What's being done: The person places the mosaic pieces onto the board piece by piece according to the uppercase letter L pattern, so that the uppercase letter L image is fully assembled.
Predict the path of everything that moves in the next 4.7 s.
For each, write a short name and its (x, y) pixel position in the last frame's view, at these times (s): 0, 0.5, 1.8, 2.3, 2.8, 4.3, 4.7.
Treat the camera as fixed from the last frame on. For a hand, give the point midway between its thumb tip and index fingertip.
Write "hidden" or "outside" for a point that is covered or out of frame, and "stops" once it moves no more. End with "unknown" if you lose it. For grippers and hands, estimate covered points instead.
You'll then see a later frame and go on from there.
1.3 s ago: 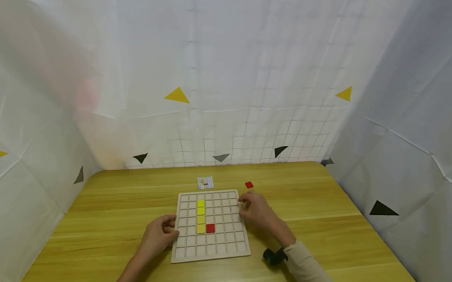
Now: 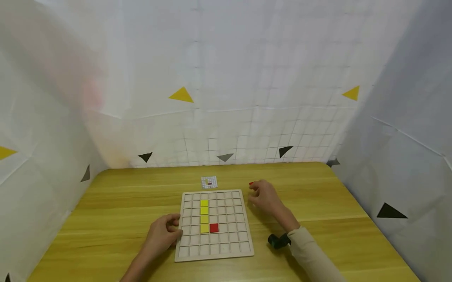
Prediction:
red square mosaic tile: (251, 183) (253, 185) (253, 185) (254, 185) (254, 186) (247, 195) (245, 197)
right hand: (254, 193) (257, 189) (256, 186) (257, 186) (257, 187) (249, 196) (247, 199)

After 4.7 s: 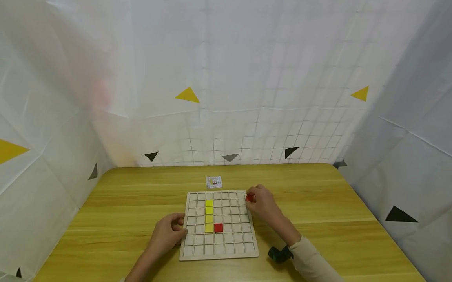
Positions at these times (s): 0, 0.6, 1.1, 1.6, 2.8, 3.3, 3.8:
red square mosaic tile: (250, 197) (245, 203) (241, 207) (237, 212) (230, 223) (228, 225) (227, 227)
right hand: (251, 199) (247, 206) (242, 210) (238, 215) (232, 225) (231, 229) (230, 229)

